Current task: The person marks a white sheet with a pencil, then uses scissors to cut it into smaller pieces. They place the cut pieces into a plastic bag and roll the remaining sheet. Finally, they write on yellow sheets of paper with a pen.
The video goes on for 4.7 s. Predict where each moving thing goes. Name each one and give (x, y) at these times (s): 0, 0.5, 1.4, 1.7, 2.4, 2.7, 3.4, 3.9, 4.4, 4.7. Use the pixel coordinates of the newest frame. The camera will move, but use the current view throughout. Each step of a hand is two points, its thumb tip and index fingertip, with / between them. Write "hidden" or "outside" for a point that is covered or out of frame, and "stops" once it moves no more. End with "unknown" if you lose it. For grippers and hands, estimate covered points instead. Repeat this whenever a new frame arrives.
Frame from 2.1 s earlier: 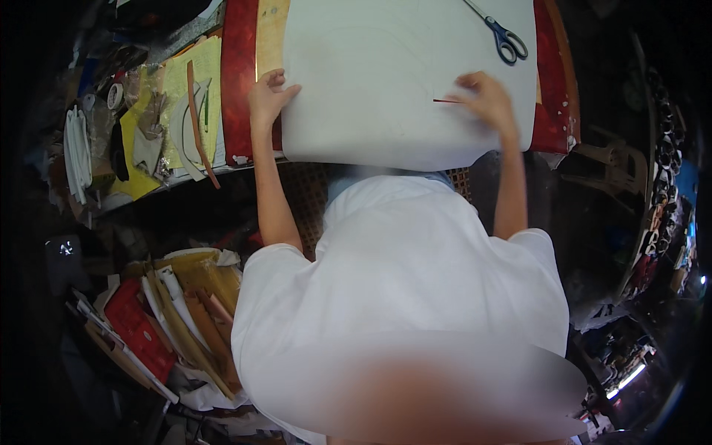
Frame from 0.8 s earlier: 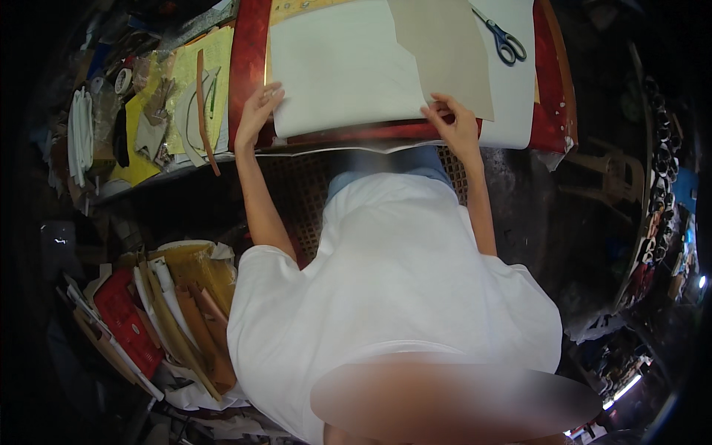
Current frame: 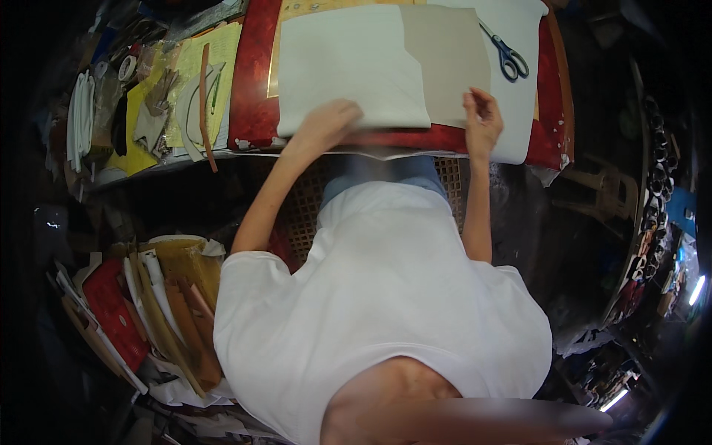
white sheet with grey backing: (378, 67) (382, 38) (384, 87) (357, 94) (365, 92) (365, 87) (362, 33) (373, 23) (363, 45) (375, 36)
blue-handled scissors: (504, 53) (504, 53) (504, 53) (504, 53) (504, 53) (504, 53) (504, 53) (490, 35) (441, 33) (290, 50)
left hand: (352, 127)/(359, 106) (344, 14)/(344, 9) (335, 89)/(327, 90) (320, 112)/(317, 114) (327, 90)/(328, 77) (320, 98)/(334, 81) (330, 42)/(330, 40) (357, 40)/(320, 27) (335, 55)/(313, 50) (204, 110)/(186, 112)
right hand: (466, 95)/(471, 89) (456, 87)/(457, 83) (399, 91)/(435, 73) (385, 83)/(403, 55) (400, 94)/(390, 80) (407, 102)/(395, 89) (393, 46)/(402, 57) (481, 41)/(502, 35) (439, 15)/(437, 14) (285, 33)/(280, 37)

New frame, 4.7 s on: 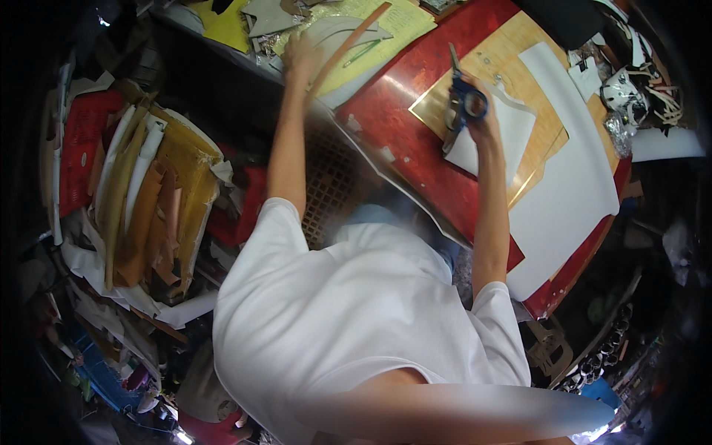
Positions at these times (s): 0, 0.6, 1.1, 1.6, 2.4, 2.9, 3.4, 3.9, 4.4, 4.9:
blue-handled scissors: (462, 95) (386, 33) (384, 35) stops
stack of curved white cut pieces: (332, 39) (323, 41) (396, 25) (462, 106) (493, 187) (471, 180) (421, 74) (445, 136) (411, 254) (409, 263)
clear plastic bag with scraps: (273, 22) (273, 22) (273, 22) (285, 13) (436, 70) (458, 115) (458, 136) (505, 172) (439, 243) (418, 238)
left hand: (331, 51)/(312, 35) (328, 43)/(320, 30) (395, 22)/(377, 7) outside (452, 6)/(492, 2) (443, 166)/(487, 164) (482, 160)/(516, 117) (572, 224)/(608, 137) (444, 262)/(483, 209) (409, 211)/(397, 218)
right hand: (469, 77)/(457, 71) (373, 39)/(386, 30) (401, 12)/(404, 12) (460, 92)/(457, 83) (503, 219)/(471, 135) (458, 154)/(472, 125) (456, 85)/(452, 72) (490, 184)/(520, 170) (493, 228)/(501, 206) (486, 214)/(515, 191)

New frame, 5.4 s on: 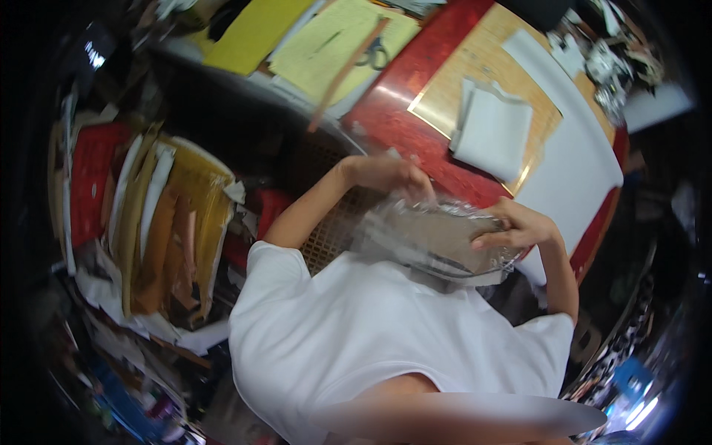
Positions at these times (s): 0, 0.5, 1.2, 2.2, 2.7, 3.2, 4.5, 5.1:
white sheet with grey backing: (492, 131) (492, 131) (492, 131) (486, 135) (417, 80) (460, 87) (437, 88) (437, 88)
long white sheet with notched edge: (576, 161) (576, 161) (576, 161) (559, 175) (583, 164) (679, 262) (562, 176) (548, 178)
stack of curved white cut pieces: (417, 254) (416, 78) (279, 5) (283, 9) stops
clear plastic bag with scraps: (439, 238) (430, 96) (306, 25) (294, 13) stops
left hand: (411, 165)/(427, 197) (415, 183)/(426, 160) (302, 66)/(298, 58) (465, 123)/(459, 81) (404, 68)/(391, 31) (465, 74)/(473, 45) (541, 193)/(564, 187) (535, 182)/(557, 184)
right hand: (478, 249)/(471, 226) (455, 149)/(446, 136) (409, 150)/(406, 129) (591, 149)/(598, 131) (621, 139)/(627, 126) (677, 201)/(683, 201) (573, 192)/(586, 187) (548, 194)/(553, 188)

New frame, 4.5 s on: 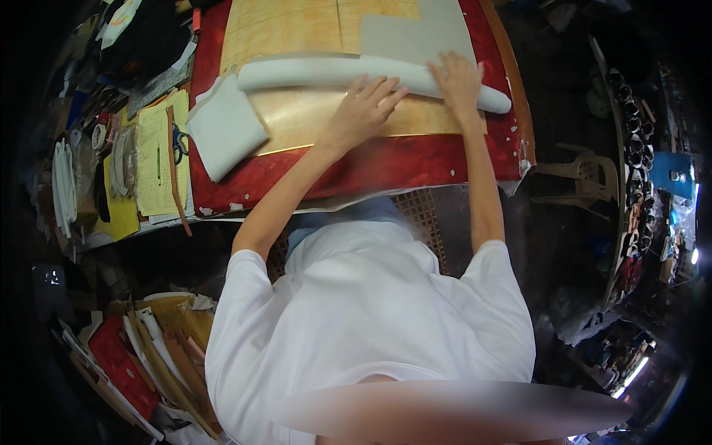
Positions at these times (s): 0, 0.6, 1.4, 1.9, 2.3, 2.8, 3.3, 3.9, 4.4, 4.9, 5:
white sheet with grey backing: (226, 126) (226, 126) (226, 126) (226, 126) (226, 126) (226, 126) (226, 126) (226, 125) (281, 126) stops
long white sheet with notched edge: (384, 73) (370, 91) (381, 52) (339, 137) (291, 143) (381, 193) (322, 208) (88, 214) (92, 205) stops
left hand: (389, 105)/(401, 78) (371, 103)/(391, 84) (418, 90)/(408, 84) (291, 202)/(310, 155) (279, 182)/(278, 146) (349, 251)/(375, 213) (304, 252)/(325, 203) (94, 210)/(93, 212) (117, 197)/(106, 200) (135, 212)/(131, 218) (132, 209)/(130, 213)
right hand: (431, 68)/(442, 51) (401, 98)/(407, 85) (423, 75)/(416, 77) (356, 93)/(333, 90) (427, 103)/(398, 90) (479, 106)/(436, 88) (387, 94)/(342, 92) (208, 92)/(230, 62) (267, 131)/(296, 117) (272, 130)/(292, 121) (271, 130)/(291, 121)

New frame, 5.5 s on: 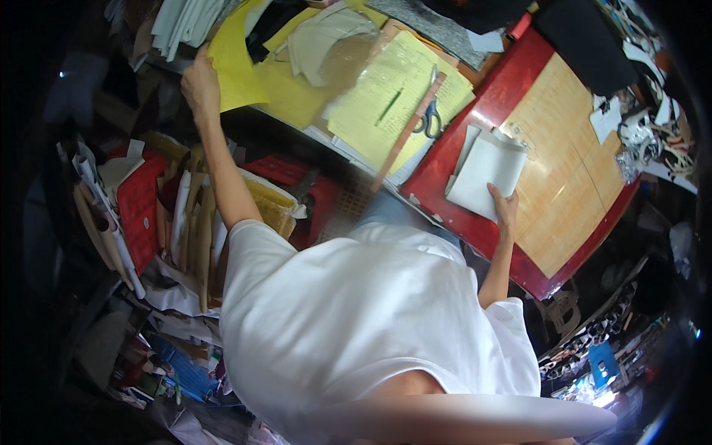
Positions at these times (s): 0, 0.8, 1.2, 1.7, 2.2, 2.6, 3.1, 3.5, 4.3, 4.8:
white sheet with grey backing: (487, 172) (551, 238) (516, 215) (534, 221) (518, 203) (504, 212) (539, 249) (576, 167) hidden hidden
yellow lined paper sheet: (236, 65) (547, 202) (540, 190) (540, 190) (540, 190) (540, 190) (540, 190) (540, 190) (527, 223) (524, 231)
black pen: hidden hidden hidden hidden hidden hidden (568, 268) (580, 247) (546, 248) (555, 252)
left hand: (212, 57)/(210, 46) (509, 173)/(503, 159) (390, 99)/(387, 91) (421, 54)/(415, 51) (433, 39)/(431, 47) (478, 217)/(485, 197) (528, 252)/(532, 226) (576, 163)/(573, 132) (498, 229)/(503, 212) (470, 270)/(474, 268)
right hand: (490, 184)/(496, 180) (552, 245)/(550, 230) (523, 228)/(527, 220) (528, 236)/(523, 226) (527, 220)/(527, 209) (526, 236)/(523, 224) (552, 266)/(549, 260) (574, 243)/(585, 236) (536, 236)/(544, 242) (559, 253)/(563, 242)

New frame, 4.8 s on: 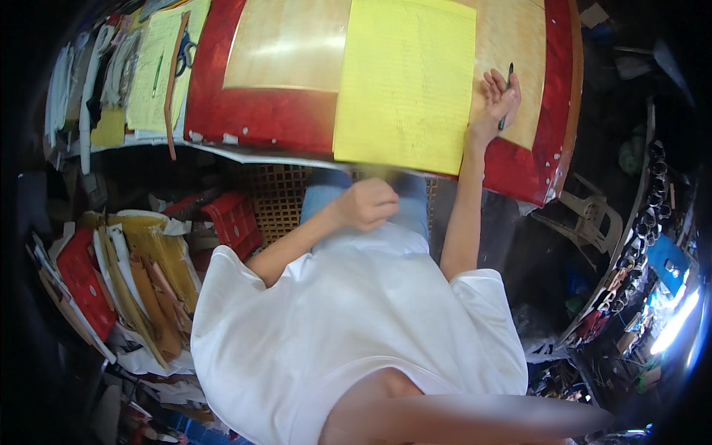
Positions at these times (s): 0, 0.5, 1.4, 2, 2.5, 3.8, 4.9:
yellow paper sheet: (109, 127) (109, 127) (109, 127) (109, 127) (109, 127) (109, 127) (295, 61)
black pen: (506, 96) (498, 90) (508, 111) (471, 168) (489, 161) (474, 92) (492, 87)
left hand: (379, 204)/(384, 199) (361, 213)/(364, 208) (356, 184)/(357, 178) (407, 169)/(412, 145) (412, 161)/(416, 139) outside (294, 123)/(299, 112)
right hand: (509, 89)/(508, 75) (500, 83)/(502, 70) (508, 101)/(501, 89) (468, 159)/(466, 149) (469, 146)/(479, 141) (442, 83)/(469, 80) (472, 80)/(484, 76)

